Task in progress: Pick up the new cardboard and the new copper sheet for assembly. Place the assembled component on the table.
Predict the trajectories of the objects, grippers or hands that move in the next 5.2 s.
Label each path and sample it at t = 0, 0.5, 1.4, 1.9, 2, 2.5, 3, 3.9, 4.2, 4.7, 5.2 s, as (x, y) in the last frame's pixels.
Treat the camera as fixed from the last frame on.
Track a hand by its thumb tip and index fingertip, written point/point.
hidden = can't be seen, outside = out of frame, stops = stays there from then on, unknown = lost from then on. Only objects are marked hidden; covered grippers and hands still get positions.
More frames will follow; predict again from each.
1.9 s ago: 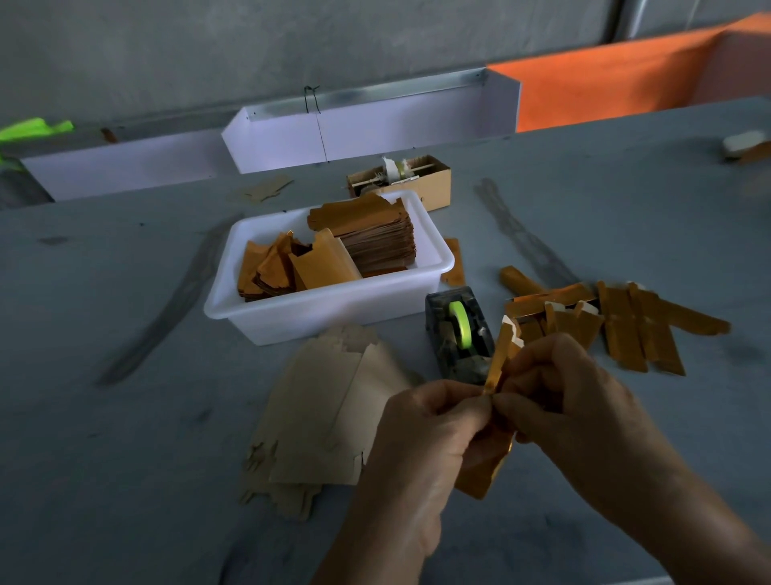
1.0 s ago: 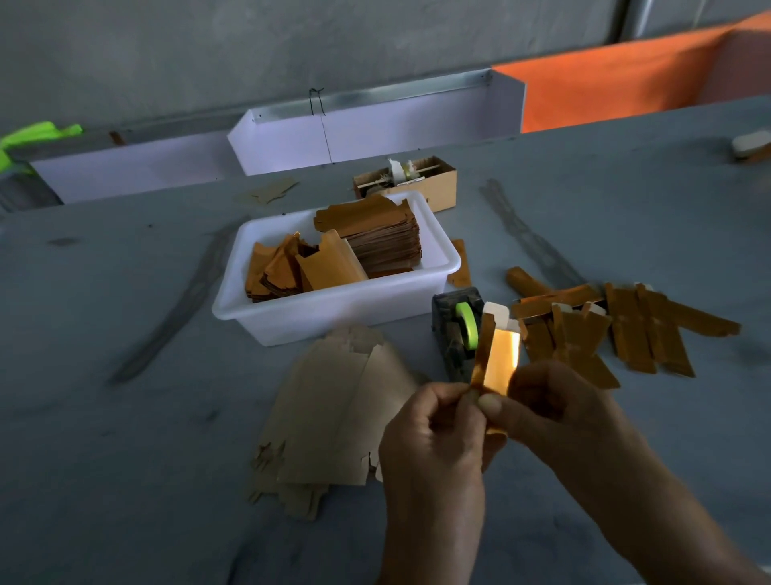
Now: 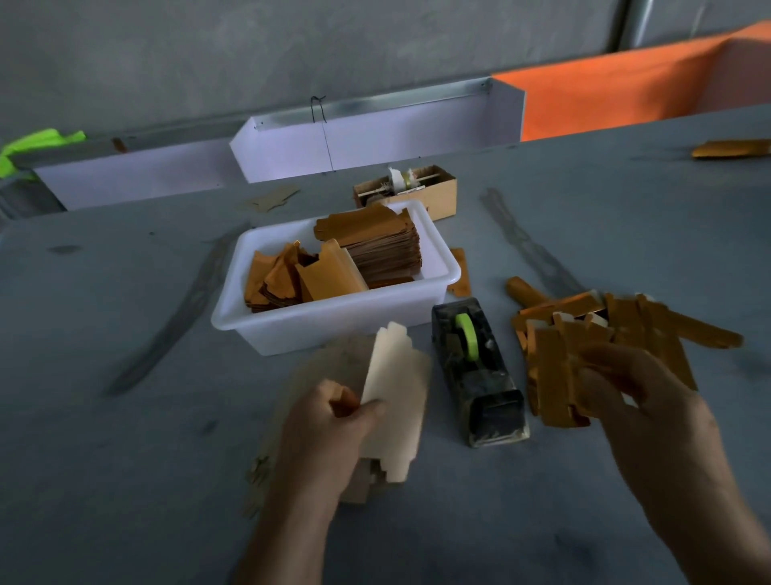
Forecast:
copper-faced folding carton: (393, 400) (436, 430) (474, 460) (482, 453) (482, 452) (491, 434) (495, 470) (466, 409) (469, 407) (463, 403) (492, 400)
left hand: (387, 400)/(363, 409) (450, 432)/(437, 405) (478, 441)/(498, 437) (472, 430)/(462, 414) (472, 427)/(465, 396) (482, 441)/(471, 485) (482, 468)/(483, 468) (452, 401)/(458, 411) (454, 397)/(465, 407) (454, 396)/(461, 405) (479, 386)/(484, 393)
right hand: (582, 371)/(573, 355) (454, 442)/(449, 436) (491, 433)/(485, 412) (478, 412)/(465, 409) (480, 411)/(466, 406) (469, 415)/(462, 427) (481, 419)/(473, 430) (487, 380)/(485, 388) (489, 379)/(480, 391) (498, 395)/(502, 413) (496, 412)/(497, 418)

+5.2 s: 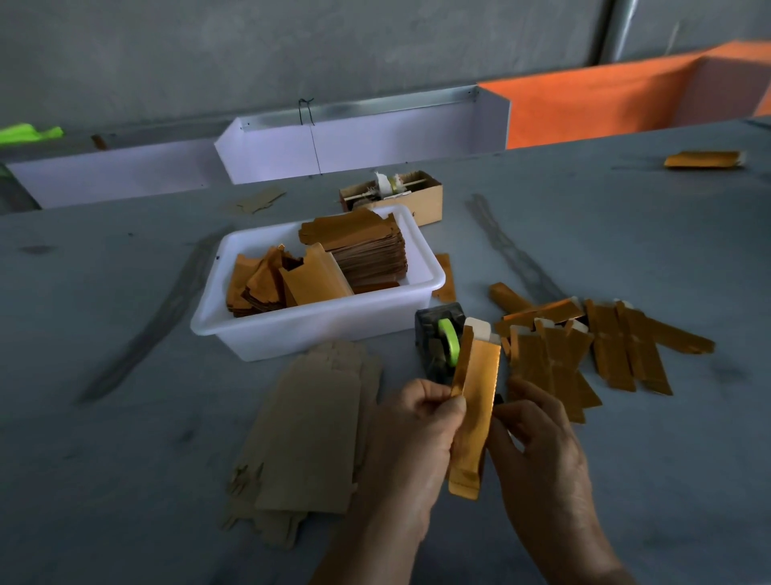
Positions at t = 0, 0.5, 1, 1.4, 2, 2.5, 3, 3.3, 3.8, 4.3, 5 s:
copper-faced folding carton: (475, 408) (469, 415) (478, 427) (484, 430) (484, 412) (476, 422) (540, 361) (540, 363) (552, 369) stops
copper-faced folding carton: (310, 439) (310, 439) (310, 439) (310, 439) (310, 439) (310, 439) (313, 394) (314, 402) (358, 390) (424, 435) (435, 454)
left hand: (462, 393)/(468, 400) (465, 399)/(471, 410) (477, 412)/(484, 415) (481, 422)/(496, 420) (467, 409)/(491, 424) (459, 412)/(478, 413) (374, 414)/(333, 406) (352, 420)/(331, 421) (334, 467)/(343, 462) (415, 412)/(372, 371) (448, 442)/(436, 406)
right hand: (479, 419)/(480, 425) (507, 421)/(503, 421) (481, 424)/(457, 400) (476, 419)/(492, 389) (463, 403)/(496, 379) (463, 434)/(467, 412) (551, 344)/(540, 347) (558, 360)/(554, 356) (402, 426)/(382, 426) (448, 424)/(424, 410) (453, 455)/(456, 442)

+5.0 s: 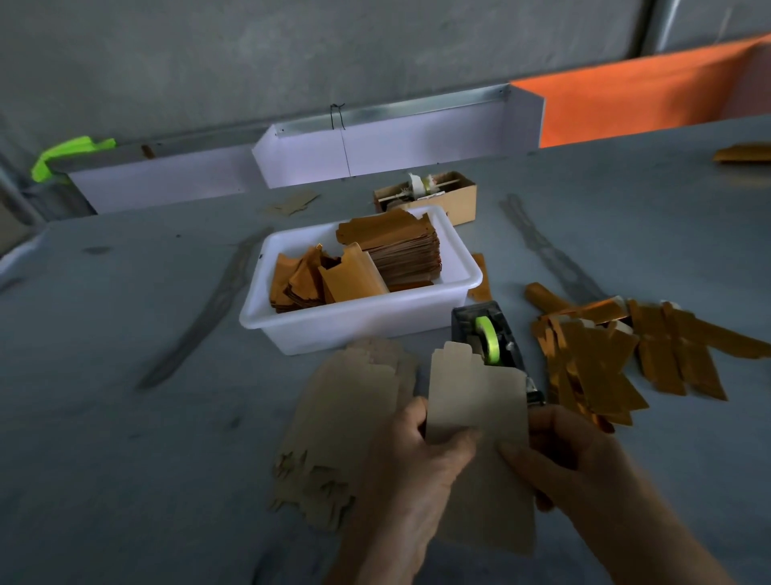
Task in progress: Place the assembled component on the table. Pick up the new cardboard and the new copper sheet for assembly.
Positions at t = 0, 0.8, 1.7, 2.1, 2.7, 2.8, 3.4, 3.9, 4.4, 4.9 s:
copper-faced folding carton: (479, 444) (486, 449) (512, 425) (524, 451) (524, 473) (510, 465) (499, 427) (500, 424) (512, 394) (521, 398)
left hand: (491, 434)/(478, 400) (492, 428)/(504, 412) (473, 429)/(461, 474) unknown
right hand: (494, 448)/(497, 436) (515, 426)/(511, 411) (488, 418)/(479, 439) (489, 427)/(487, 452) (504, 402)/(492, 431) (520, 387)/(504, 418) (505, 383)/(505, 393) (519, 390)/(525, 405) (516, 404)/(519, 419) (519, 411)/(519, 421)

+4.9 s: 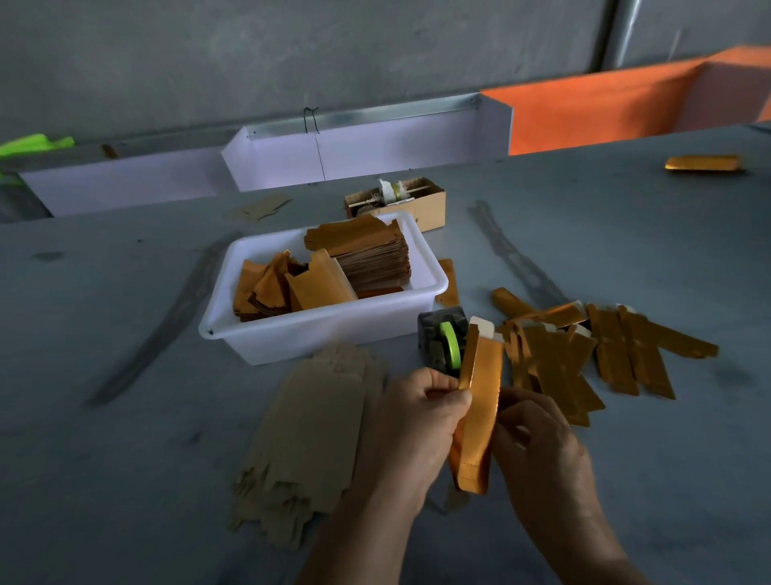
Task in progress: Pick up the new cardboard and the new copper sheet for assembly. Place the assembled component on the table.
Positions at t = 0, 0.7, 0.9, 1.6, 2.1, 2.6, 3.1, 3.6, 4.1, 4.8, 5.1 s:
copper-faced folding carton: (477, 406) (489, 433) (492, 441) (497, 432) (442, 392) (433, 392) (423, 377) (456, 402) (562, 344) stops
copper-faced folding carton: (316, 431) (316, 431) (316, 431) (316, 431) (316, 431) (316, 431) (316, 431) (316, 431) (318, 432) (309, 436) (330, 415)
left hand: (471, 382)/(471, 387) (485, 419)/(489, 418) (489, 426)/(497, 424) (478, 408)/(493, 420) (425, 373)/(438, 373) (416, 381)/(423, 384) (402, 373)/(408, 372) (432, 383)/(441, 394) (325, 411)/(274, 411) (272, 403)/(267, 431) (296, 371)/(307, 394)
right hand: (482, 417)/(481, 427) (500, 432)/(471, 413) (488, 431)/(486, 395) (476, 418)/(502, 394) (464, 412)/(419, 429) (451, 520)/(427, 473) (486, 514)/(454, 497) (464, 492)/(444, 477) (549, 454)/(538, 460) (492, 482)/(480, 481) (475, 482)/(460, 482)

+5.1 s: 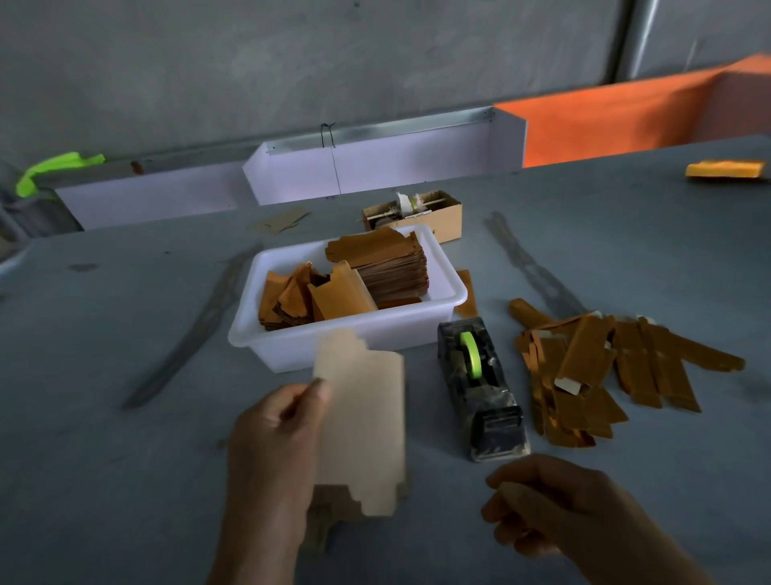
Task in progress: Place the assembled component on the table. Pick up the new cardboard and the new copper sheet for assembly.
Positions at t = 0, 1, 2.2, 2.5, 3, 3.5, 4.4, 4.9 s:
copper-faced folding carton: (359, 420) (445, 456) (482, 470) (485, 424) (500, 468) (445, 444) (465, 420) (490, 426)
left hand: (323, 378)/(333, 401) (464, 434)/(452, 418) (464, 440)/(469, 447) (452, 481)/(442, 439) (482, 458)/(480, 464) (427, 432)/(432, 450) (449, 408)/(459, 419) (475, 415)/(482, 430)
right hand: (498, 490)/(482, 489) (472, 449)/(478, 438) (471, 433)/(464, 417) (461, 435)/(456, 432) (485, 418)/(477, 433) (516, 403)/(508, 410) (500, 418)/(504, 428) (499, 438)/(505, 450)

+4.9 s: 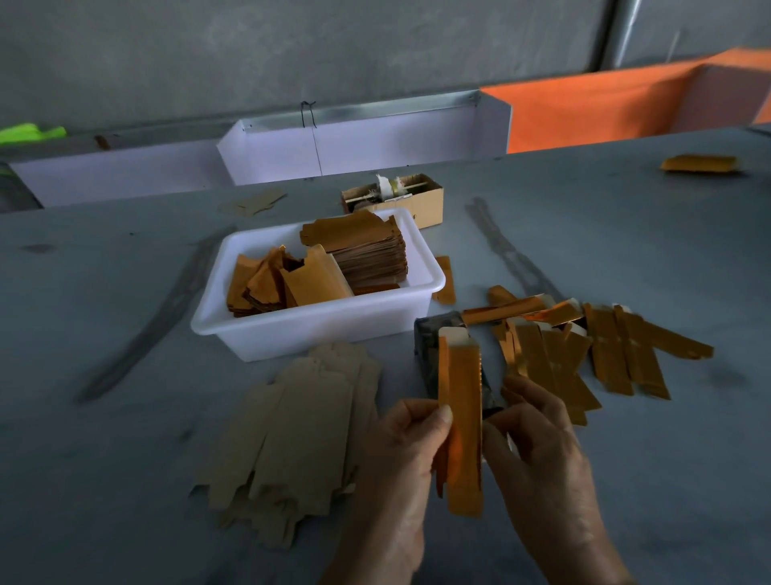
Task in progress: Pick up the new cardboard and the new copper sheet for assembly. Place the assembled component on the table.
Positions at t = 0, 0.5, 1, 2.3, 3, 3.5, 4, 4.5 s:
copper-faced folding carton: (460, 420) (480, 427) (478, 438) (492, 441) (482, 433) (532, 370) (543, 368) (548, 374)
flat cardboard carton blank: (241, 443) (241, 443) (241, 443) (241, 443) (241, 443) (258, 423) (273, 406) (368, 385)
left hand: (449, 405)/(456, 420) (464, 398)/(468, 407) (470, 415)/(473, 428) (471, 422)/(486, 437) (457, 421)/(471, 435) (314, 399)/(295, 376) (249, 436)/(258, 446) (374, 451)/(367, 402)
right hand: (473, 428)/(479, 441) (471, 435)/(479, 435) (511, 447)/(499, 436) (476, 438)/(499, 417) (464, 433)/(476, 419) (536, 354)/(527, 362) (553, 360)/(542, 344) (379, 401)/(361, 406)

